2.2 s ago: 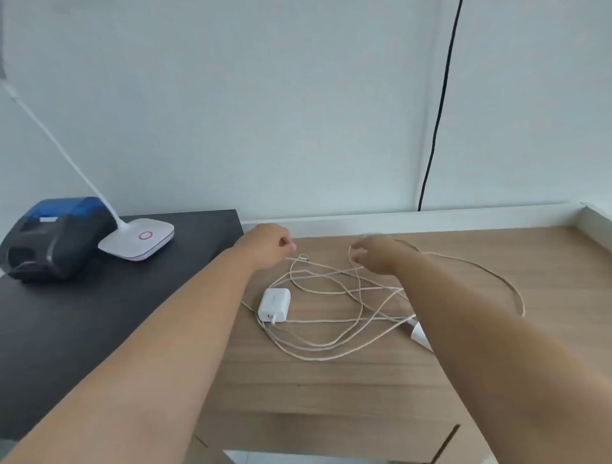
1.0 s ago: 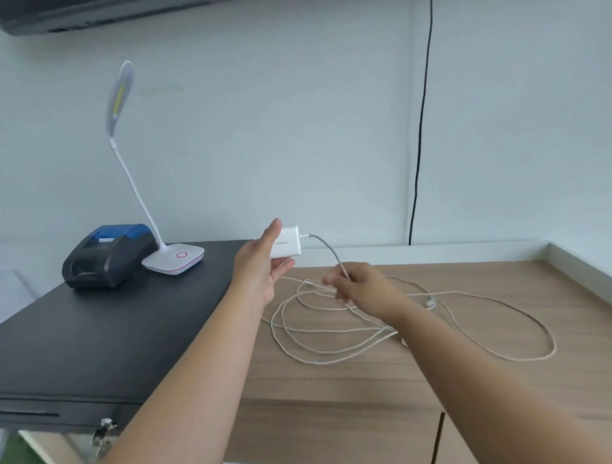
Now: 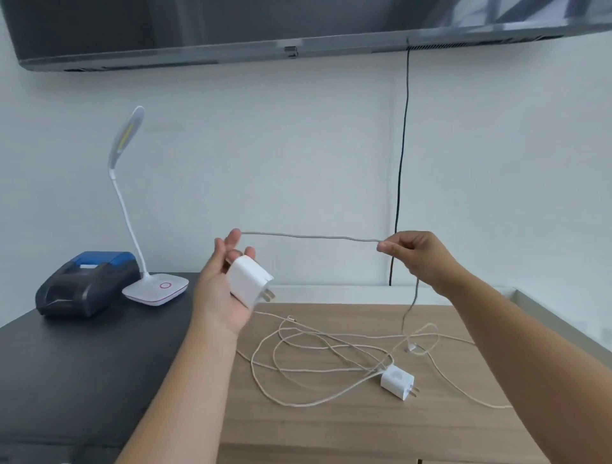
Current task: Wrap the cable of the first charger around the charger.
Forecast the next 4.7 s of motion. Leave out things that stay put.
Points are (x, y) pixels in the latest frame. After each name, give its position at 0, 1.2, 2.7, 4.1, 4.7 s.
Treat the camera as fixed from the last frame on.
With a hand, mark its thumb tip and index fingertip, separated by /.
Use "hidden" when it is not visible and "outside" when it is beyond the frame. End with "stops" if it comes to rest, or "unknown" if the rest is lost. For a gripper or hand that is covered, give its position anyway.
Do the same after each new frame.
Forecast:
white charger with long cable: (249, 280) (318, 313) (291, 312) (317, 299) (284, 327)
left hand: (221, 237)/(241, 234) (336, 264)/(348, 282) (313, 263)/(323, 267) (320, 247)/(333, 242) (309, 270)/(314, 279)
right hand: (379, 245)/(384, 253) (345, 261)/(359, 272) (340, 286)/(338, 289) (340, 312)/(355, 322) (405, 270)/(406, 279)

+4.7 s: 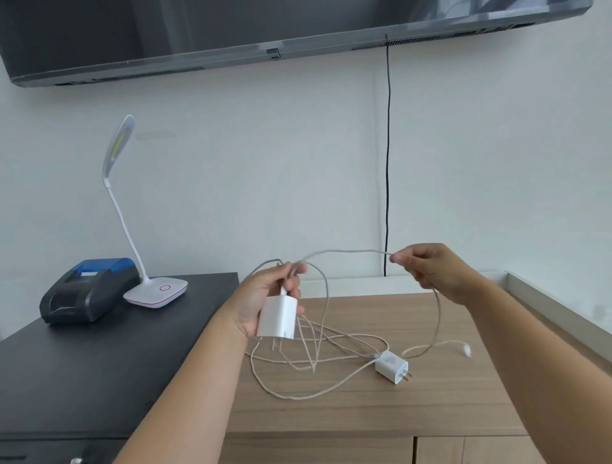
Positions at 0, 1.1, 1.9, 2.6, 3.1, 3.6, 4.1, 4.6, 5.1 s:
white charger with long cable: (278, 317) (267, 364) (247, 391) (313, 375) (285, 374) (263, 361) (288, 338) (276, 385) (289, 384)
left hand: (300, 261)/(305, 270) (298, 302)/(315, 312) (277, 355)/(275, 358) (345, 362)/(342, 359) (311, 354)/(318, 331) (289, 333)/(304, 314) (272, 302)/(292, 307) (268, 337)/(273, 340) (286, 382)/(290, 377)
right hand: (393, 257)/(395, 266) (324, 281)/(331, 282) (297, 343)/(297, 353) (380, 332)/(378, 337) (377, 345)/(365, 343) (346, 368)/(339, 357) (386, 344)/(380, 338) (274, 407)/(282, 359) (276, 414)/(304, 384)

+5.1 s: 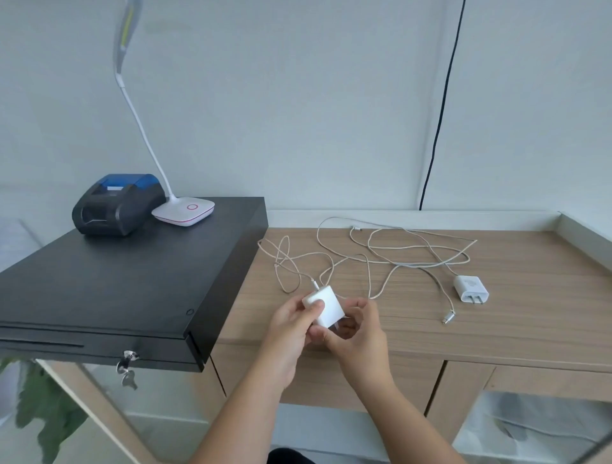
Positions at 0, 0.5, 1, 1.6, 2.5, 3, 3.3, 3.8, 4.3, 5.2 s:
white charger with long cable: (324, 306) (285, 317) (237, 230) (272, 225) (280, 241) (282, 253) (313, 275) (329, 258) (306, 235) (360, 250)
left hand: (321, 304)/(324, 299) (282, 303)/(283, 304) (224, 227)/(234, 219) (261, 220)/(269, 219) (274, 235)/(272, 234) (281, 245)/(271, 242) (317, 272)/(308, 251) (326, 256)/(323, 238) (308, 232)/(296, 218) (355, 248)/(356, 223)
right hand: (312, 332)/(339, 307) (280, 282)/(265, 265) (275, 256)/(259, 260) (310, 280)/(297, 288) (322, 283)/(323, 296) (325, 277)/(327, 295) (346, 233)/(354, 237) (341, 247)/(329, 257) (331, 280)/(328, 289) (369, 234)/(355, 242)

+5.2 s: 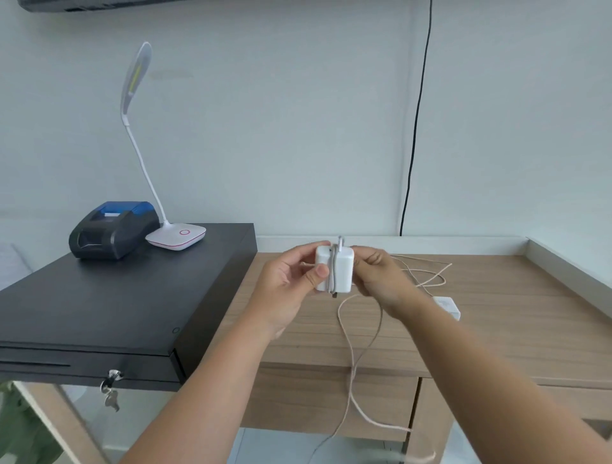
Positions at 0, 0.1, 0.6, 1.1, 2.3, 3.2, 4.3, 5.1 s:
white charger with long cable: (335, 269) (327, 255) (323, 255) (323, 264) (350, 310) (330, 308) (303, 325) (331, 321)
left hand: (328, 267)/(330, 245) (320, 252)/(322, 234) (315, 246)/(317, 240) (317, 255)/(318, 249) (353, 309)/(343, 290) (337, 312)/(329, 290) (304, 319)/(306, 312) (344, 320)/(339, 300)
right hand: (343, 255)/(331, 263) (336, 264)/(327, 280) (329, 294)/(323, 304) (341, 304)/(333, 316) (370, 291)/(369, 295) (347, 331)/(337, 330) (384, 311)/(387, 310) (351, 327)/(349, 328)

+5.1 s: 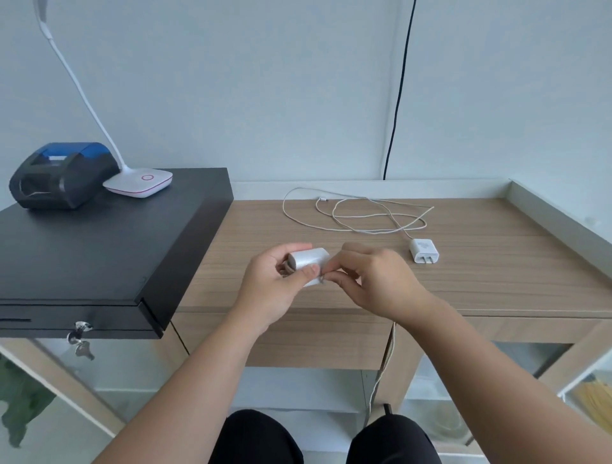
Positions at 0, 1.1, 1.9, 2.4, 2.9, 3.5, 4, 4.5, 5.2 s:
white charger with long cable: (308, 265) (311, 258) (320, 253) (330, 271) (330, 277) (330, 284) (319, 252) (321, 275) (334, 292)
left hand: (321, 263)/(316, 244) (327, 271)/(317, 240) (329, 254)/(317, 232) (339, 275)/(335, 255) (326, 281)/(322, 238) (329, 293)/(333, 258) (322, 259)/(310, 229) (326, 281)/(323, 239) (328, 299)/(334, 260)
right hand: (328, 271)/(326, 272) (351, 249)/(348, 240) (334, 283)/(326, 286) (350, 269)/(358, 273) (343, 259)/(347, 263) (347, 257)/(354, 266) (329, 275)/(319, 281) (336, 263)/(347, 273) (342, 253)/(359, 267)

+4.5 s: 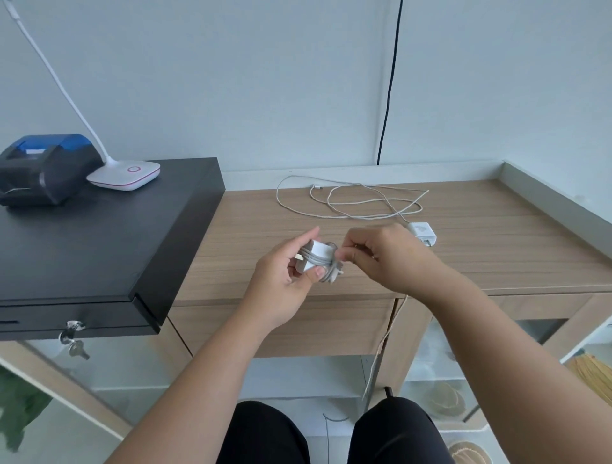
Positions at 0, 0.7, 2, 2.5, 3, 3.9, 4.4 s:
white charger with long cable: (320, 261) (335, 278) (347, 288) (319, 254) (340, 287) (337, 264) (343, 280)
left hand: (325, 268)/(321, 225) (329, 285)/(334, 245) (346, 291)/(345, 256) (325, 260)/(304, 227) (339, 291)/(339, 257) (339, 266)/(324, 238) (344, 283)/(341, 254)
right hand: (335, 249)/(347, 258) (342, 238)/(359, 252) (355, 257)/(376, 279) (316, 292)/(318, 311) (345, 256)/(359, 264) (329, 301)/(334, 321) (354, 289)/(357, 303)

